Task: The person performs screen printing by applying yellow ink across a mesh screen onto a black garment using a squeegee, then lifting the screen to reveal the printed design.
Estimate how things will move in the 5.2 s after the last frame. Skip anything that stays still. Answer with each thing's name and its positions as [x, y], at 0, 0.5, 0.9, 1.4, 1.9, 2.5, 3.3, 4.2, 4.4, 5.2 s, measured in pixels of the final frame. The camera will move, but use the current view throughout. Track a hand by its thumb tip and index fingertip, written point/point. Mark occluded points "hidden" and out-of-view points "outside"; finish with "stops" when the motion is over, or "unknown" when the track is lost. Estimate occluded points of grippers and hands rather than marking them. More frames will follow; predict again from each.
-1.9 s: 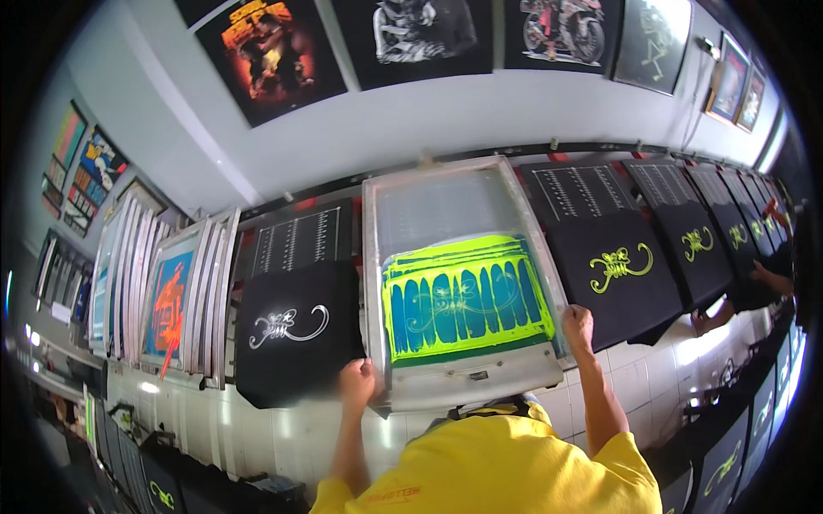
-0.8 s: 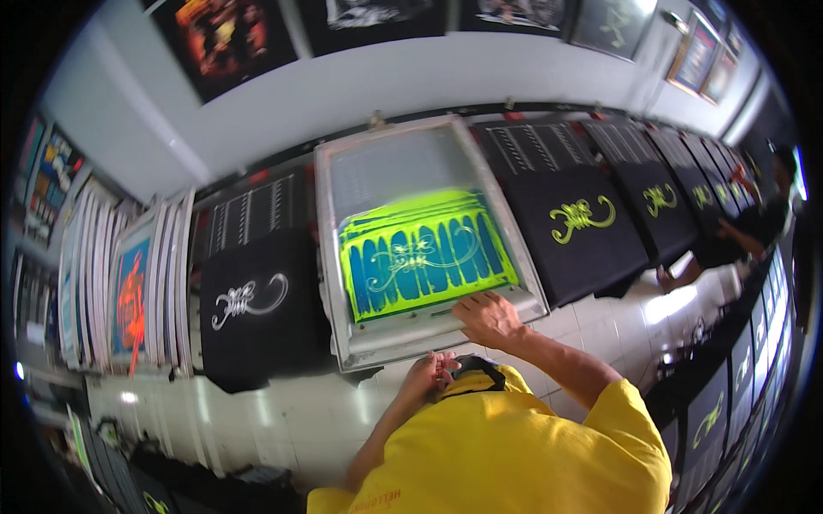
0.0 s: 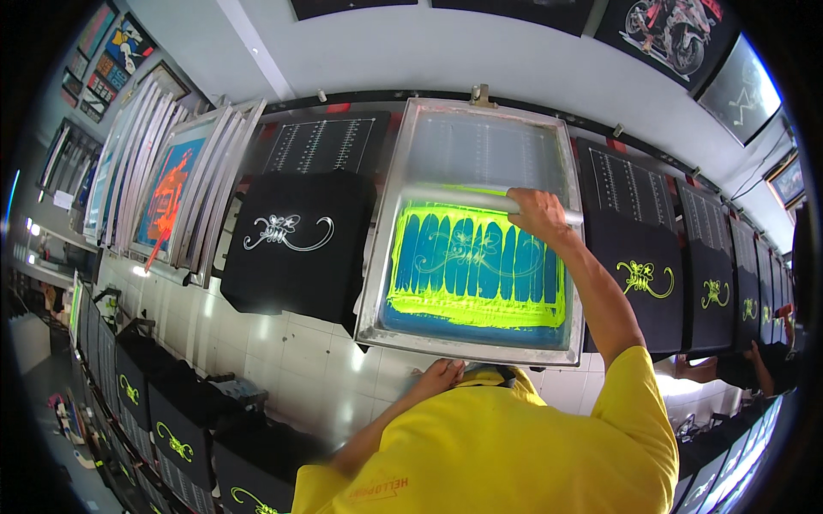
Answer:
metal-handled squeegee with green blade: [489, 203] [486, 260] [482, 295] [480, 314] [480, 304] [481, 269] [478, 240] [471, 329] [470, 333] [474, 328]
left hand: [461, 359]/[458, 378] [461, 355]/[460, 373] [461, 355]/[455, 375] [430, 349]/[435, 320] [405, 301]/[413, 290] [398, 264]/[407, 255] [405, 234]/[411, 231] [392, 330]/[406, 313] [392, 339]/[405, 317] [373, 294]/[371, 298]
right hand: [517, 214]/[512, 200] [514, 272]/[512, 259] [512, 308]/[513, 292] [509, 330]/[509, 314] [551, 323]/[550, 316] [554, 288]/[553, 280] [548, 262]/[548, 253] [535, 348]/[539, 337] [512, 370]/[532, 337] [586, 304]/[584, 301]

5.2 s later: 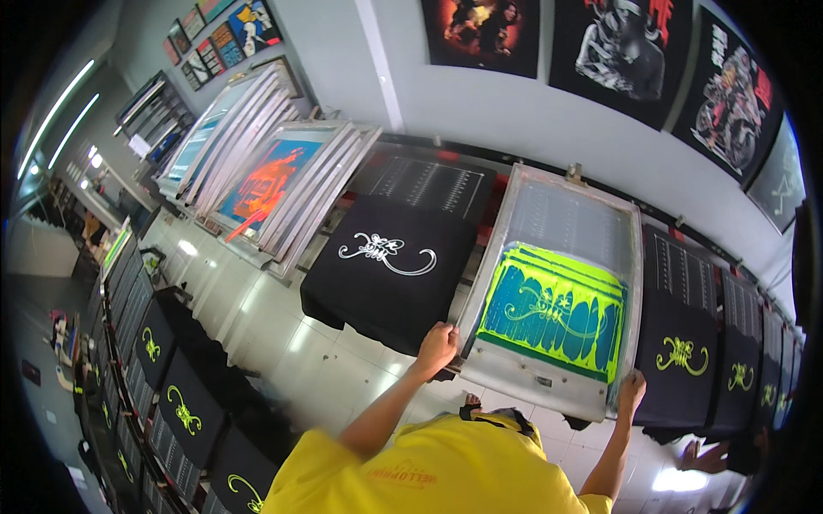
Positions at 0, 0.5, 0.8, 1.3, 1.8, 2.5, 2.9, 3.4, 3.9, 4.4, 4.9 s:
aluminium-framed mesh printing screen with neon yellow ink: [561, 285] [561, 288] [543, 278] [437, 252] [411, 242] [410, 232] [409, 233] [412, 237] [399, 233] stops
metal-handled squeegee with green blade: [536, 378] [543, 378] [521, 379] [406, 347] [377, 325] [372, 315] [372, 316] [376, 319] [362, 314] [367, 314] [361, 296]
left hand: [455, 330]/[451, 333] [460, 328]/[458, 330] [429, 319]/[429, 321] [328, 286]/[329, 292] [312, 274]/[313, 279] [310, 266]/[309, 272] [312, 267]/[310, 274] [317, 278]/[316, 275] [295, 284]/[297, 286] [352, 336]/[354, 344] [358, 330]/[366, 341]
right hand: [632, 373]/[631, 371] [638, 366]/[631, 383] [629, 368]/[623, 379] [534, 351]/[530, 364] [492, 333]/[491, 345] [487, 323]/[486, 334] [484, 322]/[484, 331] [486, 321]/[485, 330] [485, 320]/[492, 312] [404, 333]/[409, 312] [381, 318]/[380, 300]

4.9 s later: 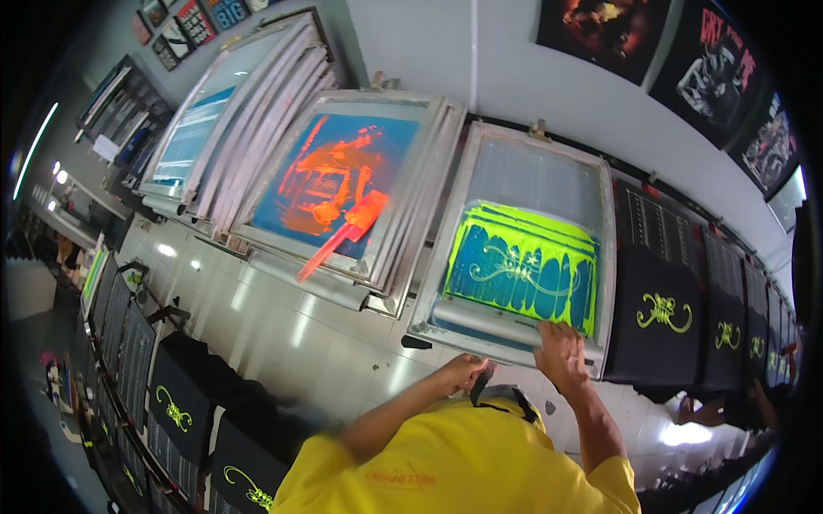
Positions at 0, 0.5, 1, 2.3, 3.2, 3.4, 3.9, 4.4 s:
metal-handled squeegee with green blade: [509, 326] [532, 284] [539, 226] [516, 325] [516, 315] [520, 284] [520, 276] [512, 312]
left hand: [486, 359]/[496, 369] [494, 362]/[499, 374] [496, 365]/[488, 383] [495, 362]/[491, 380] [462, 301]/[467, 295] [468, 268]/[471, 265] [466, 266]/[473, 258] [458, 293]/[465, 289]
right hand: [540, 349]/[541, 330] [557, 301]/[558, 287] [560, 238]/[560, 225] [539, 338]/[544, 327] [568, 329]/[568, 326] [572, 300]/[571, 295] [575, 295]/[575, 287] [566, 327]/[567, 319]

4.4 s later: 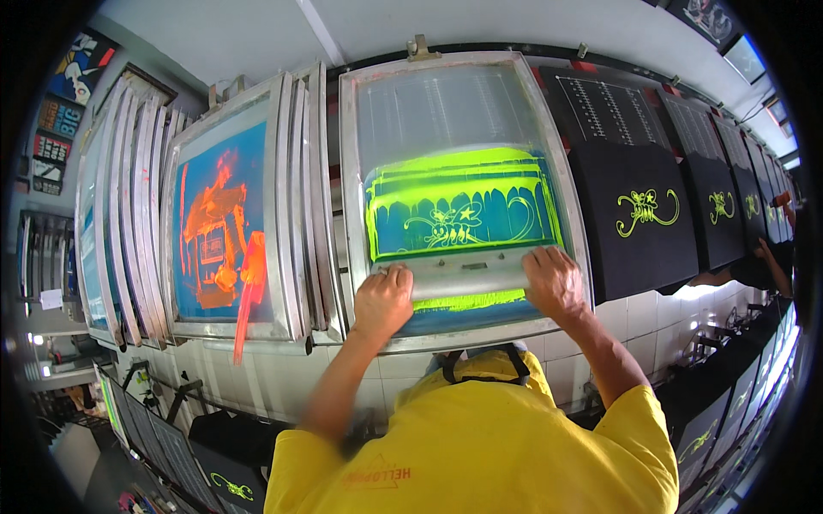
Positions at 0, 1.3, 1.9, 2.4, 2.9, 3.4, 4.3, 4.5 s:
aluminium-framed mesh printing screen with neon yellow ink: [458, 193] [458, 193] [458, 193] [457, 183] [455, 190] [458, 188] [621, 265] [624, 264]
metal-handled squeegee with green blade: [469, 271] [463, 306] [466, 308] [469, 312] [468, 317] [472, 308] [581, 381] [589, 377]
left hand: [397, 286]/[402, 279] [404, 341]/[411, 322] [361, 306]/[346, 288] [353, 301]/[346, 281] [353, 304]/[347, 283] [348, 288]/[346, 274] [505, 316]/[503, 309] [515, 314]/[513, 306]
right hand: [535, 275]/[534, 269] [514, 336]/[525, 314] [582, 269]/[587, 255] [582, 259]/[581, 250] [584, 260]/[581, 253] [585, 245]/[580, 242] [667, 379]/[665, 374] [674, 373]/[671, 366]

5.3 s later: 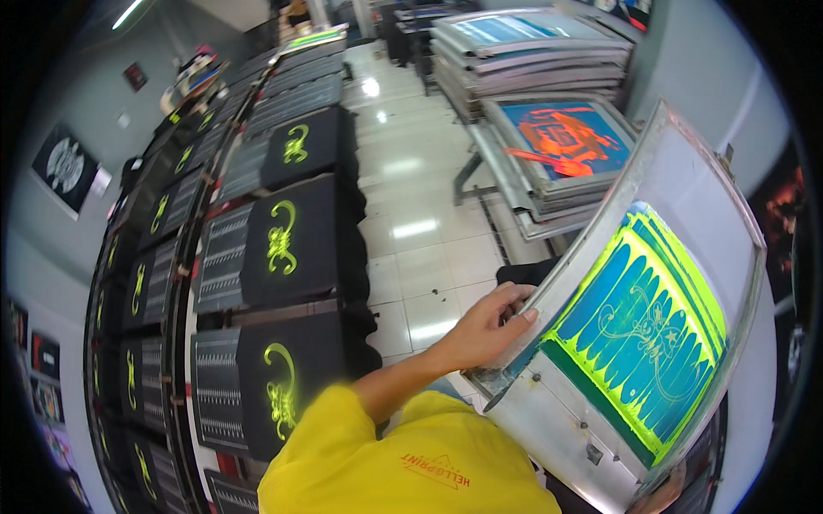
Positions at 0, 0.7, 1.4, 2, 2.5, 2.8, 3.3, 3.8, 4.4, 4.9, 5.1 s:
aluminium-framed mesh printing screen with neon yellow ink: [649, 308] [366, 203] [266, 192] [297, 110] [306, 77] [310, 59] [322, 35] [332, 19] [346, 14] stops
metal-handled squeegee with green blade: [579, 439] [435, 359] [325, 298] [333, 180] [334, 128] [333, 102] [335, 73] [340, 49] [355, 30] [355, 23] [354, 20]
left hand: [533, 318]/[536, 298] [272, 356]/[272, 340] [221, 331]/[227, 341] [248, 198]/[253, 207] [264, 138]/[267, 147] [272, 108]/[275, 113] [283, 76]/[283, 83] [298, 48]/[295, 55] [323, 25]/[323, 29] [329, 17]/[329, 21] [328, 17]/[328, 21]
right hand: [673, 466]/[676, 456] [577, 238]/[568, 221] [376, 187]/[367, 185] [374, 111]/[369, 112] [369, 80]/[365, 82] [366, 62]/[362, 64] [366, 41]/[361, 42] [367, 25]/[365, 26] [382, 15]/[382, 16] [379, 8]/[379, 10] [376, 7]/[376, 9]

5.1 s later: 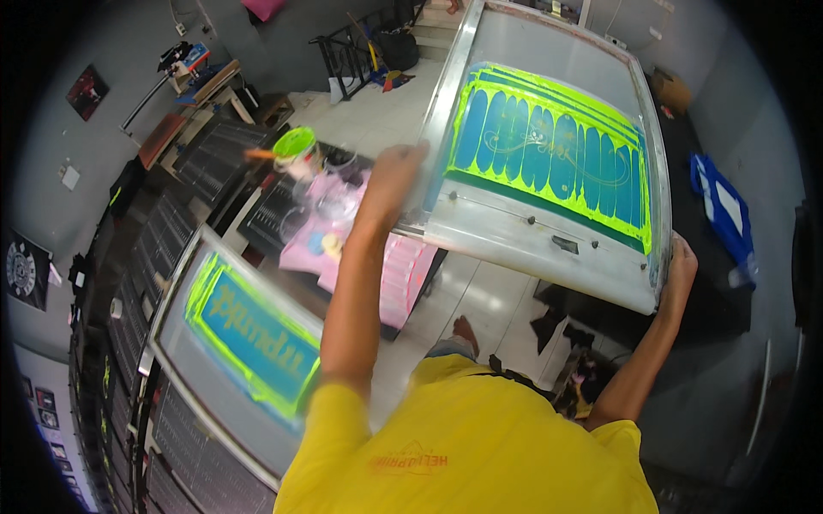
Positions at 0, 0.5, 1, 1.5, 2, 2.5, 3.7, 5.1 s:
aluminium-framed mesh printing screen with neon yellow ink: [550, 139] [524, 90] [507, 64] [459, 48] [440, 36] [436, 35] [439, 24] [418, 14]
metal-handled squeegee with green blade: [547, 239] [536, 157] [525, 121] [491, 95] [488, 71] [498, 64] [506, 46] [474, 22]
left hand: [424, 148]/[423, 164] [450, 98]/[446, 113] [446, 78]/[444, 89] [408, 74]/[408, 84] [409, 69]/[413, 81] [431, 70]/[429, 84] [492, 64]/[486, 76] [507, 37]/[504, 47]
right hand: [674, 240]/[666, 234] [638, 154]/[633, 153] [608, 106]/[605, 106] [552, 67]/[547, 66] [523, 36]/[519, 37] [509, 33]/[503, 35] [475, 19]/[471, 23] [416, 8]/[411, 12]

